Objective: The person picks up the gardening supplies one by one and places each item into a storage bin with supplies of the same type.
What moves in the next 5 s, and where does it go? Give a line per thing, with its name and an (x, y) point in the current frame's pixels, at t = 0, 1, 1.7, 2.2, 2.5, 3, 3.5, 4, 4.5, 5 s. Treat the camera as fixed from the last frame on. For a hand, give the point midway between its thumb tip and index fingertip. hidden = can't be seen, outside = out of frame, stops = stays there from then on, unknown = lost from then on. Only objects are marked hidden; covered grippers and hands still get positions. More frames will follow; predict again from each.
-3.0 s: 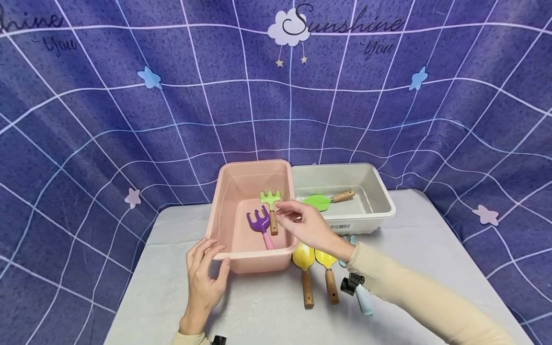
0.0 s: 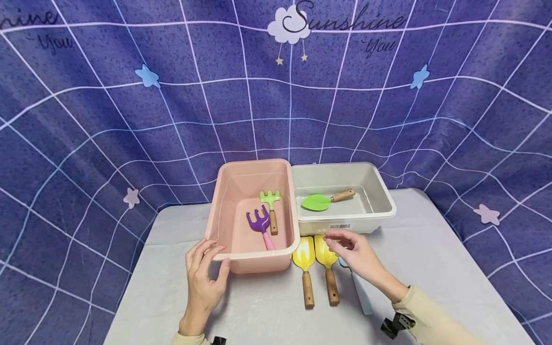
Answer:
right hand: (321, 239) (334, 247) (341, 255) (345, 260) (347, 262) (349, 264) (352, 266) (354, 272) (353, 279) (350, 282)

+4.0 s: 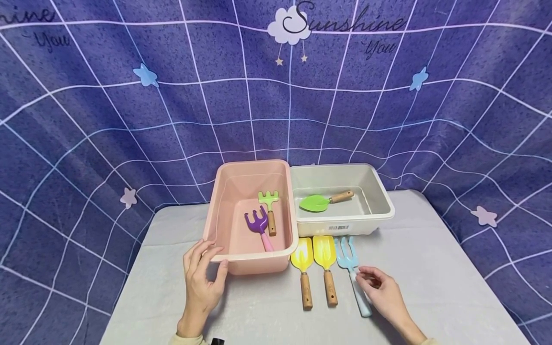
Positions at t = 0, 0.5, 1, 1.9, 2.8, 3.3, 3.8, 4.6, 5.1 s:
light blue hand rake: (353, 275) (353, 275) (353, 275) (364, 267) (368, 264) stops
right hand: (352, 273) (351, 280) (348, 284) (364, 273) (372, 268) stops

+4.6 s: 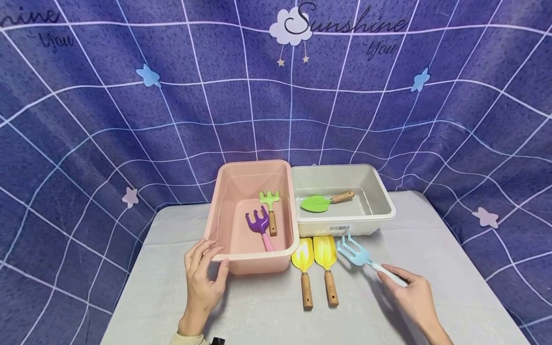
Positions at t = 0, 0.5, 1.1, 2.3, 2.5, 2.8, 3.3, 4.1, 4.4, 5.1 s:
light blue hand rake: (373, 264) (373, 264) (372, 264) (368, 260) (368, 260) (368, 260) (368, 260) (366, 255) (365, 253) (364, 249)
right hand: (376, 270) (376, 270) (376, 270) (371, 267) (371, 267) (371, 266) (371, 266) (370, 261) (370, 259) (368, 255)

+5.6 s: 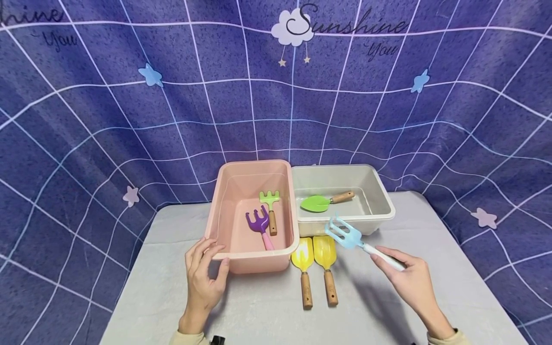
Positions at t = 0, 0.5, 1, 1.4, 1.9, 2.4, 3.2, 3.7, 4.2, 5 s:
light blue hand rake: (363, 246) (361, 242) (359, 240) (357, 238) (355, 236) (352, 234) (349, 232) (343, 229) (339, 226) (334, 223)
right hand: (368, 252) (366, 249) (363, 245) (363, 243) (360, 241) (358, 240) (354, 236) (349, 234) (344, 231) (339, 228)

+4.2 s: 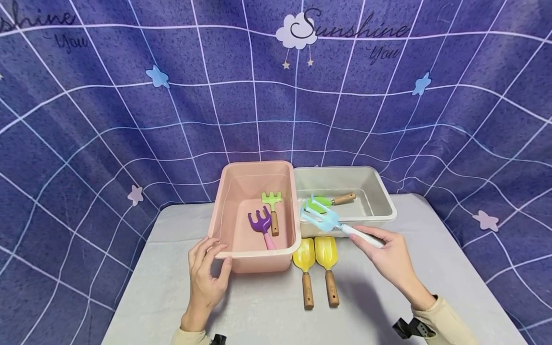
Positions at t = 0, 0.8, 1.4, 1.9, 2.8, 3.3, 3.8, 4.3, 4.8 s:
light blue hand rake: (341, 226) (336, 223) (330, 221) (322, 218) (314, 213) (308, 211) (302, 210) (297, 206) (292, 203)
right hand: (346, 232) (340, 228) (336, 225) (329, 223) (318, 217) (312, 216) (307, 215) (301, 210) (297, 207)

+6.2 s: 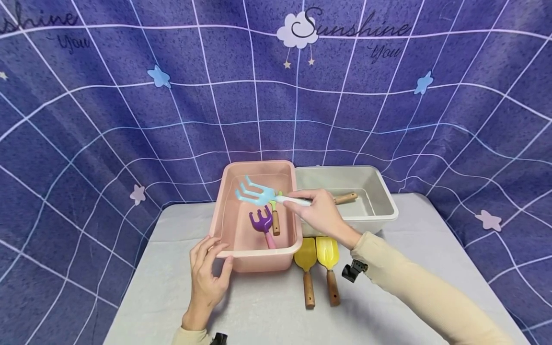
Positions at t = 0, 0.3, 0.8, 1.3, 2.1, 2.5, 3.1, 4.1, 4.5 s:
light blue hand rake: (275, 197) (270, 196) (262, 199) (259, 202) (255, 209) (258, 241) stops
right hand: (279, 200) (273, 199) (266, 202) (262, 203) (258, 210) (258, 211) (266, 206) (283, 207) (293, 208)

